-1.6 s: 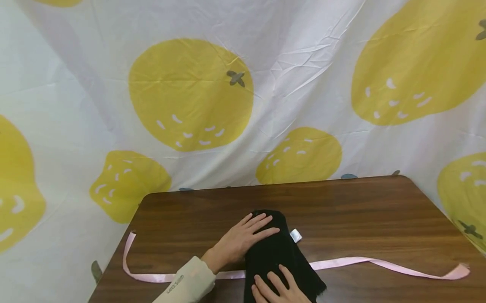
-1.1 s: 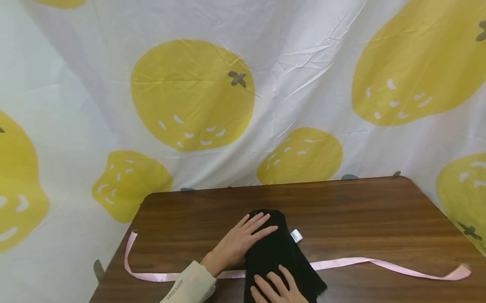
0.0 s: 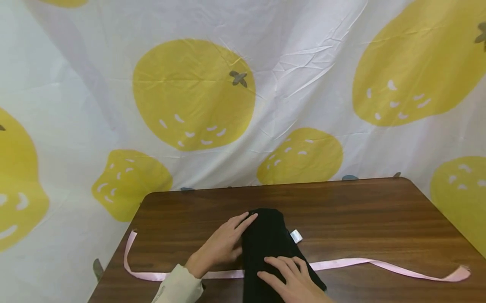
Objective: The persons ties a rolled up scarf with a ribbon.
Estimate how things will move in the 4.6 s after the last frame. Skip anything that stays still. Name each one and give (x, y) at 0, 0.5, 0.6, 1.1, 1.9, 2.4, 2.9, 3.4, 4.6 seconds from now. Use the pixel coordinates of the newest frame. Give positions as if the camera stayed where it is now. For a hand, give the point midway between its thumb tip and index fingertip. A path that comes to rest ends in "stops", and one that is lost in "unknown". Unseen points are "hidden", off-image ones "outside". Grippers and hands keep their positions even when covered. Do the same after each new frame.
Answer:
pink satin ribbon: (239, 274) (239, 274) (239, 274) (239, 274) (239, 274) (239, 274) (238, 273) (238, 272) (237, 261)
left hand: (251, 225) (236, 232) (235, 235) (234, 245) (234, 257) (233, 260) (231, 264) (230, 263) (232, 253)
right hand: (262, 284) (274, 258) (278, 254) (299, 242) (316, 249) (318, 254) (320, 258) (323, 257) (320, 243)

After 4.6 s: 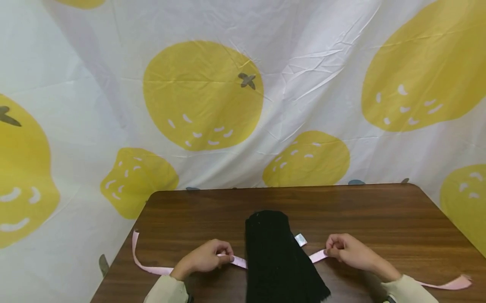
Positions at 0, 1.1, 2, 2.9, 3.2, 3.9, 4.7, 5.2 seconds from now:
pink satin ribbon: (241, 263) (241, 260) (243, 250) (250, 242) (252, 240) (257, 237) (263, 233) (264, 232)
left hand: (236, 254) (236, 253) (246, 244) (254, 237) (256, 236) (260, 233) (268, 233) (270, 232)
right hand: (325, 247) (327, 253) (322, 251) (306, 242) (304, 237) (297, 231) (289, 229) (285, 229)

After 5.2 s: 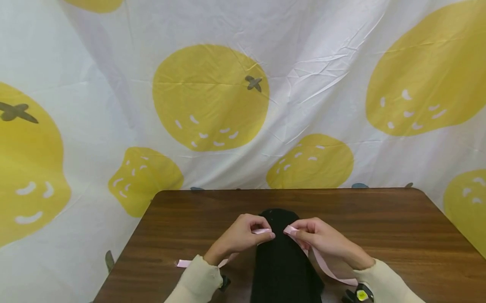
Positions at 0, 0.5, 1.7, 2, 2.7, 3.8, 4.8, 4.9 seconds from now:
pink satin ribbon: (267, 231) (269, 229) (280, 227) stops
left hand: (274, 232) (275, 231) (280, 224) (279, 222) (278, 219) (269, 213) (266, 210) (265, 210)
right hand: (289, 229) (286, 227) (278, 232) (276, 231) (274, 229) (277, 225) stops

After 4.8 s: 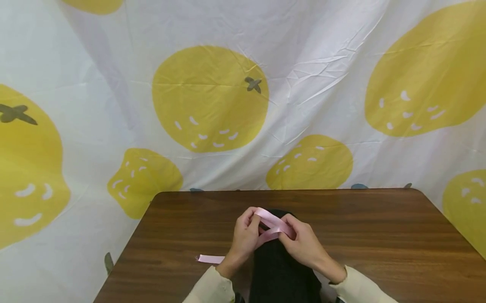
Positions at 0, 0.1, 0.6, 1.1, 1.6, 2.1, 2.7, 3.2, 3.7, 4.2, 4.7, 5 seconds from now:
pink satin ribbon: (278, 227) (278, 227) (277, 228) (276, 229) (277, 230) (279, 232) (281, 234) stops
left hand: (266, 211) (265, 211) (262, 208) (254, 206) (243, 207) (234, 209) (226, 210) (218, 214) (212, 212) (208, 215) (205, 216) (205, 217)
right hand: (279, 226) (278, 226) (280, 220) (286, 216) (300, 210) (315, 206) (333, 209) (342, 211) (350, 213) (355, 216) (363, 220) (365, 221)

